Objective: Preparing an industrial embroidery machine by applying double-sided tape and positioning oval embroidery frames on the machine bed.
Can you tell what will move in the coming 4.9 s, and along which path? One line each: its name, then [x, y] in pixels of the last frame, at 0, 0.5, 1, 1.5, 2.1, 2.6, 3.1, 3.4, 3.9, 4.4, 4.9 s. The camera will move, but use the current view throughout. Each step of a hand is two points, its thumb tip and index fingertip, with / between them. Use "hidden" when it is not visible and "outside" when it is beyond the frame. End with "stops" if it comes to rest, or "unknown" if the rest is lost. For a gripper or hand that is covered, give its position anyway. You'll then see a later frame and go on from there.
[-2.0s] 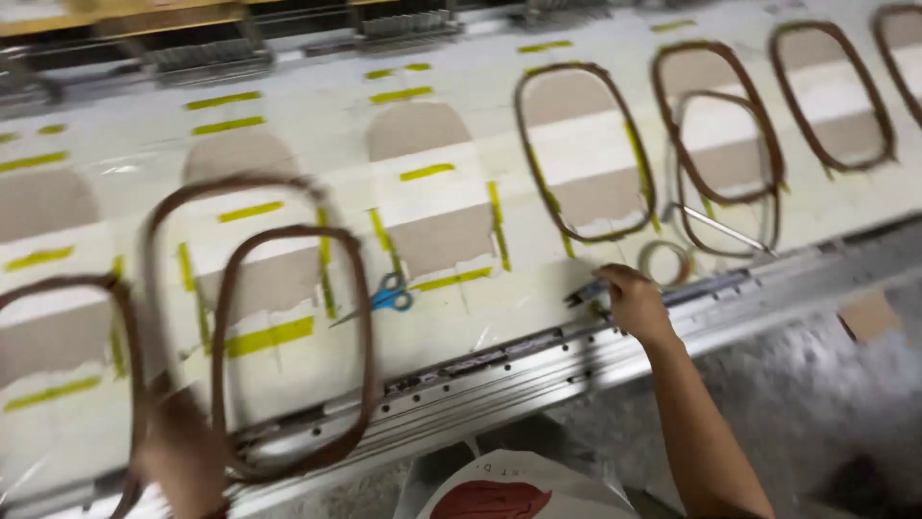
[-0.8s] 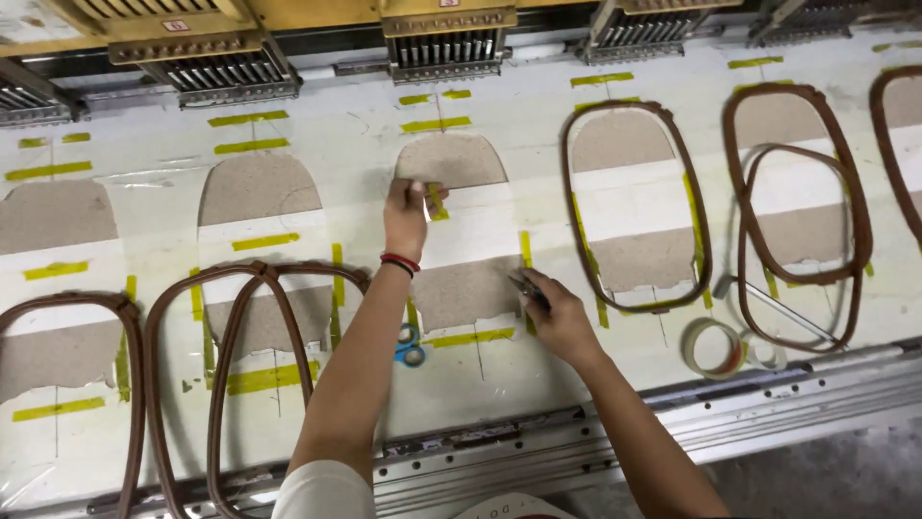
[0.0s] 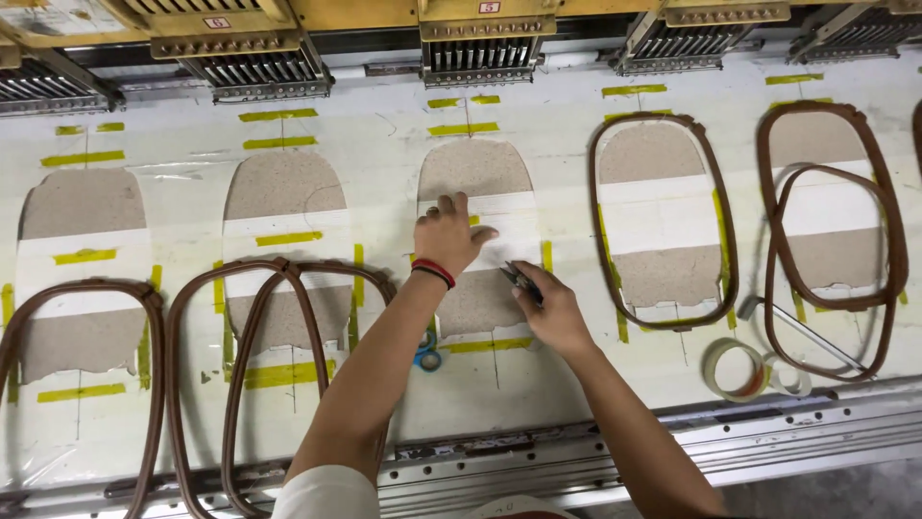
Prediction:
blue thread snips: [521, 281] [491, 276] [600, 259] [635, 271] [597, 357] stops
left hand: [493, 235]/[463, 207] [454, 199]/[446, 203] [463, 224]/[465, 232] [482, 239]/[482, 264] [525, 390]/[536, 363] [573, 446]/[566, 414] outside/[579, 446] [693, 486]/[707, 457] [620, 425]/[645, 408] [403, 366]/[414, 339] [399, 380]/[415, 359]
right hand: [517, 286]/[516, 260] [488, 284]/[486, 260] [593, 275]/[598, 253] [629, 294]/[635, 270] [543, 365]/[536, 355] [604, 415]/[593, 404] outside/[631, 441] [756, 435]/[753, 389] [692, 397]/[684, 387] [559, 391]/[549, 382] [697, 377]/[706, 355]

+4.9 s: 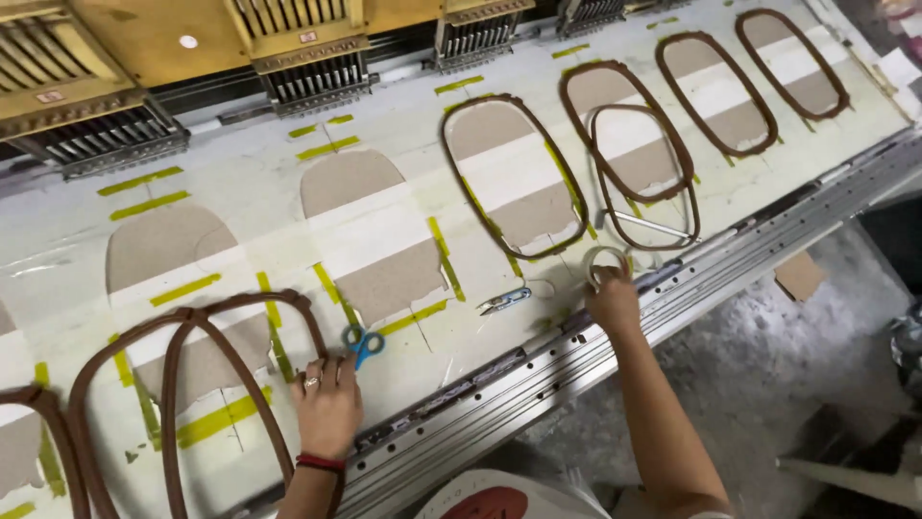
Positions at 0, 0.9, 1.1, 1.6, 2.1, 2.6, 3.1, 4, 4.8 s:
roll of double-sided tape: [606, 268] [417, 342] [400, 342] [360, 343] [363, 315] [366, 316] [359, 316] [379, 317] [440, 374]
long yellow tape strip: hidden hidden hidden [362, 288] [319, 259] [315, 257] [303, 251] [309, 255] [318, 259]
left hand: [341, 378]/[350, 355] [398, 362]/[400, 361] [381, 362]/[382, 366] [362, 335]/[354, 316] [327, 292]/[341, 284] [328, 299]/[343, 289] [319, 288]/[340, 283] [342, 295]/[355, 288] [436, 332]/[451, 340]
right hand: [585, 286]/[586, 267] [444, 326]/[417, 280] [440, 318]/[391, 297] [364, 252]/[363, 251] [301, 228]/[300, 223] [314, 267]/[285, 220] [339, 315]/[334, 313] [353, 260]/[307, 277] [350, 292]/[310, 287]

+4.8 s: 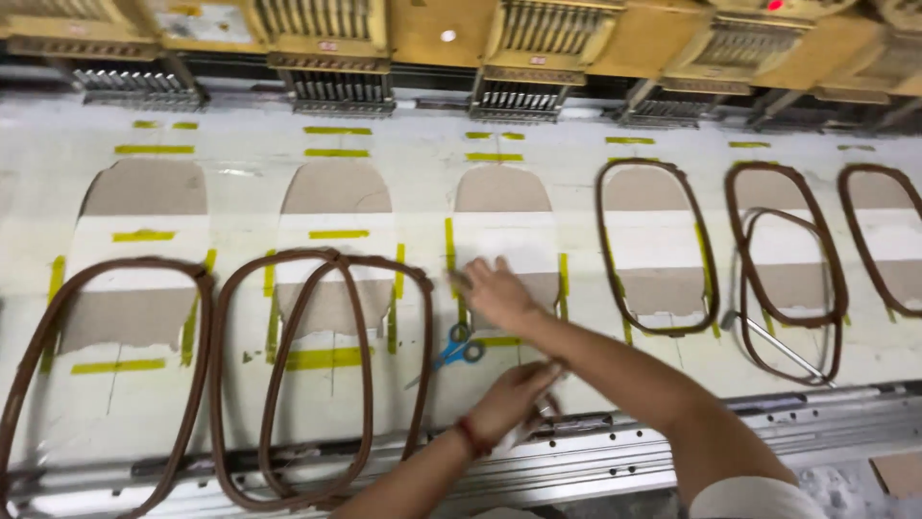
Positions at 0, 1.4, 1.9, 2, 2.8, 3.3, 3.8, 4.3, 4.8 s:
roll of double-sided tape: [536, 408] [582, 340] [583, 339] [583, 338] [586, 343] [578, 335] [575, 334] [573, 377] [522, 411]
left hand: [558, 369]/[563, 381] [575, 303]/[587, 299] [570, 302]/[583, 298] [570, 302]/[584, 298] [570, 302]/[584, 297] [571, 293]/[586, 295] [573, 298]/[583, 295] [593, 390]/[594, 352] [308, 398]/[261, 404]
right hand: [473, 296]/[443, 278] [564, 223]/[564, 220] [569, 245]/[560, 208] [571, 266]/[558, 214] [575, 265]/[566, 209] [602, 311]/[602, 306] [621, 290]/[587, 276] [593, 303]/[571, 294] [515, 398]/[497, 388]

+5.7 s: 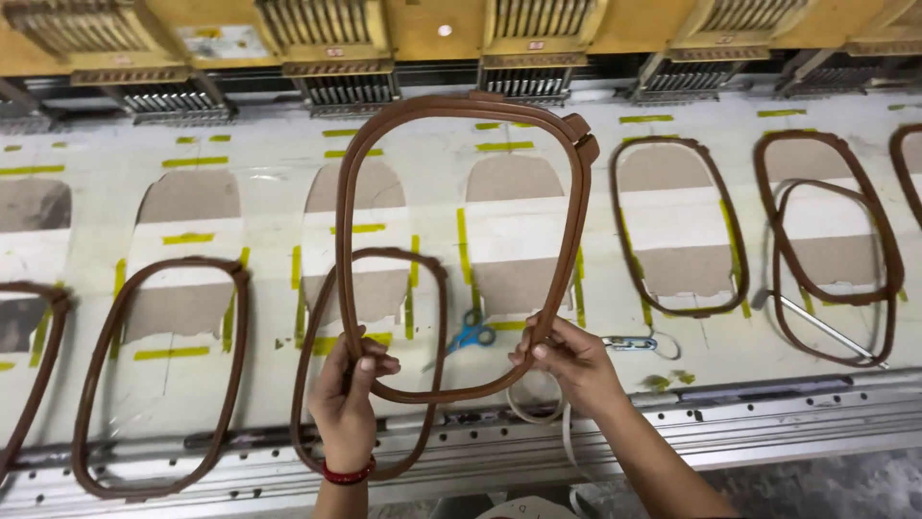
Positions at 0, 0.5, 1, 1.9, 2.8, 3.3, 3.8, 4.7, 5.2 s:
brown oval embroidery frame: [464, 248] [556, 204] [588, 181] [523, 223] stops
left hand: [366, 361]/[362, 332] [481, 299]/[482, 286] [519, 276]/[498, 249] [476, 272]/[463, 253] [473, 279]/[459, 258] [474, 278]/[459, 258] [474, 279]/[460, 258] [473, 278]/[459, 258] [478, 273]/[468, 247]
right hand: [534, 352]/[526, 327] [623, 300]/[619, 263] [666, 270]/[669, 234] [582, 262]/[592, 232] [578, 265]/[588, 235] [578, 264]/[588, 235] [580, 264]/[589, 235] [577, 263]/[587, 234] [593, 274]/[595, 252]

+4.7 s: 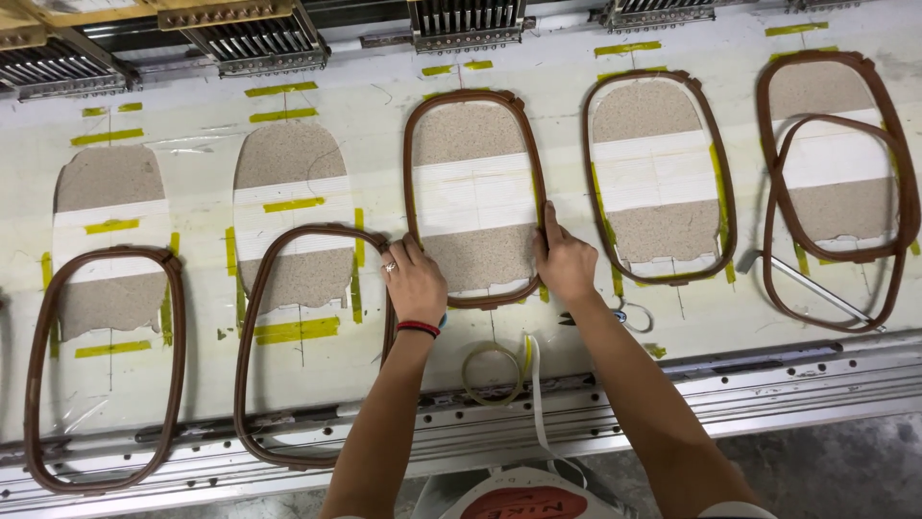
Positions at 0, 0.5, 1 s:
right hand: [538, 236]/[548, 203] [553, 250]/[558, 223] [763, 312]/[783, 281]

